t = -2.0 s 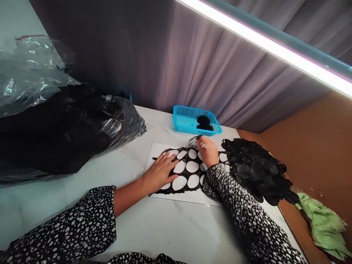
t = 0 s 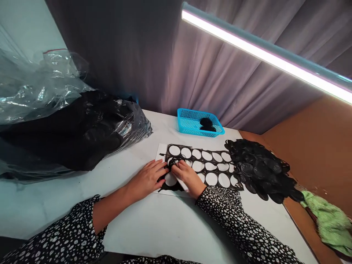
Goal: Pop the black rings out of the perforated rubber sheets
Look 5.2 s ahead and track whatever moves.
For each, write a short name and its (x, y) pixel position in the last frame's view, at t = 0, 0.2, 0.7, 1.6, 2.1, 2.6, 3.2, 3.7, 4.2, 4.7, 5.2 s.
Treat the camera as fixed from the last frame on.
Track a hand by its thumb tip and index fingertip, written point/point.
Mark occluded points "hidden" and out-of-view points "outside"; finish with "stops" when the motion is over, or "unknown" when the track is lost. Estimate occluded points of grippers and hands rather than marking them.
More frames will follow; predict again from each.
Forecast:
white pen-style craft knife: (181, 183) (200, 147) (224, 157) (190, 178) (186, 201) (265, 146) (248, 145) (240, 148) (239, 152) (233, 156) (236, 154)
black perforated rubber sheet: (202, 168) (197, 167) (194, 168) (203, 168) (204, 170) (210, 166) (253, 157) (253, 157) (253, 157) (253, 157) (216, 158)
bunch of black rubber rings: (173, 162) (196, 140) (206, 150) (181, 172) (179, 174) hidden hidden (228, 157) (226, 155) (222, 158) hidden
left hand: (165, 178)/(171, 170) (164, 179)/(170, 171) (168, 132)/(180, 131) (164, 191)/(169, 186) (163, 197)/(171, 189) (186, 170)/(193, 158) (210, 131)/(206, 124) unknown
right hand: (172, 172)/(173, 177) (195, 145)/(195, 148) (209, 146)/(211, 145) (174, 182)/(180, 185) (172, 188)/(173, 192) (245, 138)/(247, 141) (230, 144)/(229, 148) (236, 152)/(227, 153) (235, 153)/(229, 157) (230, 157)/(225, 161) (220, 155)/(220, 159)

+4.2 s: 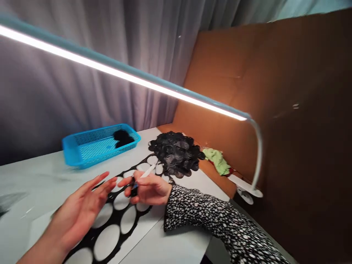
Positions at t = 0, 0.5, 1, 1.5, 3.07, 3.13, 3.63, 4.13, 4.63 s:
white pen-style craft knife: (146, 175) (142, 183) (145, 178) (189, 132) (134, 156) (136, 153) (129, 171) (121, 213) (122, 171)
black perforated rubber sheet: (120, 211) (120, 211) (104, 222) (165, 157) hidden hidden hidden hidden hidden
bunch of black rubber rings: (134, 189) (131, 195) hidden hidden hidden hidden (136, 156) (118, 173) (100, 191)
right hand: (138, 183)/(142, 184) (135, 191)/(140, 192) (126, 196)/(134, 194) (175, 137)/(177, 139) (116, 177)/(125, 172) (120, 168)/(130, 166) (90, 190)/(108, 182) (102, 255)/(115, 239) (110, 189)/(120, 183)

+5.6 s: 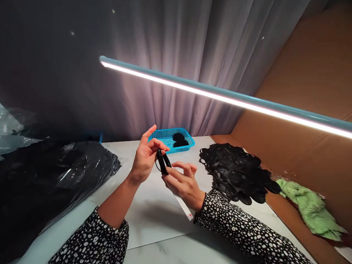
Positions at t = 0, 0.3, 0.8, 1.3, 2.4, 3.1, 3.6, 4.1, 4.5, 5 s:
white pen-style craft knife: (181, 203) (195, 160) (187, 135) (188, 140) (50, 139) (163, 163) (232, 169) (238, 162) (237, 144) (245, 210)
black perforated rubber sheet: hidden hidden hidden hidden (31, 178) (134, 185) (162, 193) (165, 194) (170, 171) (164, 195)
bunch of black rubber rings: (163, 161) (168, 156) (180, 144) (182, 150) hidden hidden hidden hidden hidden hidden
left hand: (166, 151)/(157, 127) (165, 156)/(162, 139) (161, 207)/(168, 190) (142, 202)/(145, 189) outside (131, 175)/(135, 158) (149, 201)/(149, 200) (149, 193)/(149, 197) (146, 173)/(140, 171) (106, 213)/(117, 212)
right hand: (167, 177)/(166, 182) (173, 160)/(177, 164) (184, 141)/(185, 141) (180, 146)/(186, 147) outside/(26, 122) (119, 158)/(124, 159) (201, 156)/(196, 161) (216, 151)/(212, 151) (215, 135)/(214, 135) (220, 202)/(216, 204)

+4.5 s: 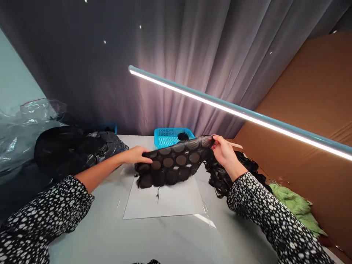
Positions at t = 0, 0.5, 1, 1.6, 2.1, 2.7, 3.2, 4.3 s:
white pen-style craft knife: (232, 144) (232, 198) (218, 218) (209, 190) (228, 179) (217, 191) (212, 205) (210, 175)
black perforated rubber sheet: (173, 161) (167, 180) (163, 180) (167, 184) (162, 184) stops
left hand: (154, 161)/(148, 159) (121, 188)/(128, 188) (145, 217)/(153, 197) (154, 184)/(158, 171) (177, 196)/(178, 178) (195, 220)/(200, 203) (195, 220)/(200, 204) (197, 212)/(196, 191)
right hand: (215, 136)/(214, 136) (213, 190)/(210, 192) (209, 201)/(201, 200) (201, 180)/(195, 173) (212, 168)/(201, 166) (203, 195)/(205, 199) (200, 202)/(203, 206) (198, 179)/(201, 183)

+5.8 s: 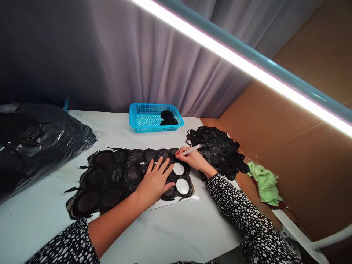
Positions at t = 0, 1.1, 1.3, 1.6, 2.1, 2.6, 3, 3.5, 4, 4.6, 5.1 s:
white pen-style craft knife: (190, 150) (184, 147) (178, 154) (175, 154) (182, 145) (179, 178) (181, 169) (179, 171) (205, 153) (194, 136) (208, 139)
black perforated rubber sheet: (132, 180) (132, 180) (132, 180) (132, 180) (132, 180) (132, 180) (132, 180) (132, 180) (142, 178) (138, 177) (138, 178)
left hand: (174, 182)/(174, 166) (164, 185)/(163, 167) (163, 187)/(162, 169) (163, 188)/(163, 170) (163, 188)/(163, 170) (160, 203)/(163, 183) (160, 202)/(164, 183) (159, 202)/(164, 183) (159, 202)/(163, 183) (172, 189)/(178, 174) (167, 195)/(175, 179)
right hand: (177, 156)/(180, 159) (178, 143)/(179, 147) (167, 156)/(169, 160) (164, 160)/(168, 161) (177, 144)/(177, 147) (168, 172)/(166, 173) (167, 175)/(173, 179) (165, 179)/(169, 182) (191, 150)/(193, 155) (181, 142)/(186, 146) (194, 141)/(199, 144)

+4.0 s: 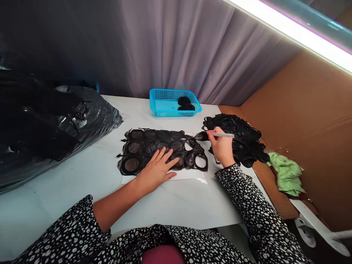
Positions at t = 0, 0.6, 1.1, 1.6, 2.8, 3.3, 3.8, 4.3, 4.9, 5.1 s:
white pen-style craft knife: (221, 135) (212, 118) (227, 122) (261, 127) (216, 139) (212, 161) (204, 159) (197, 177) (192, 160) (191, 162)
left hand: (176, 174)/(179, 159) (187, 165)/(193, 153) (182, 169)/(190, 157) (180, 172)/(188, 159) (187, 159)/(186, 141) (184, 189)/(185, 169) (187, 188)/(187, 170) (185, 186)/(188, 170) (174, 193)/(174, 173) (173, 193)/(174, 174)
right hand: (208, 131)/(209, 136) (198, 124)/(202, 127) (211, 122)/(216, 127) (246, 124)/(249, 130) (202, 136)/(203, 143) (195, 159)/(197, 162) (191, 164)/(194, 168) (193, 164)/(191, 166) (179, 164)/(178, 167) (177, 168)/(182, 171)

